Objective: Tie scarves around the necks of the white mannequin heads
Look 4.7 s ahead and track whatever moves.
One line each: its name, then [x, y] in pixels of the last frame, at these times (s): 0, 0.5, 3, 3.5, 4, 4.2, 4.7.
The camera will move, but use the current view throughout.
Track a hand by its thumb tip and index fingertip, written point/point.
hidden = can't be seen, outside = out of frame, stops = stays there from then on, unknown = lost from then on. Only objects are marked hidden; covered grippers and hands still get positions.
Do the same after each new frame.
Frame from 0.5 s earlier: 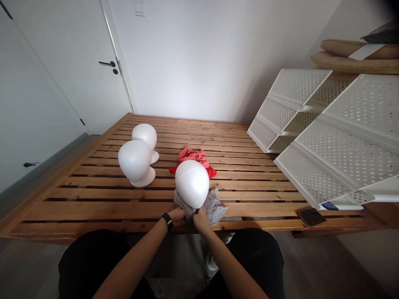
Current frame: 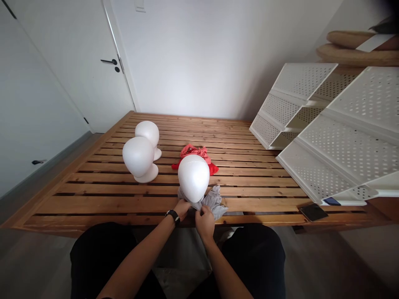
white mannequin head: [194, 178] [194, 178] [254, 123] [247, 136] [248, 141] stops
light gray scarf: [210, 202] [186, 213] [239, 147] [235, 150] [230, 153] stops
left hand: [199, 203]/[198, 201] [186, 207]/[186, 205] [242, 155]/[240, 156] unknown
right hand: [200, 211]/[196, 208] [203, 199]/[212, 186] [250, 124]/[262, 105] [245, 138]/[250, 122] [246, 141]/[251, 127] [246, 142]/[252, 127] [242, 161]/[251, 147]

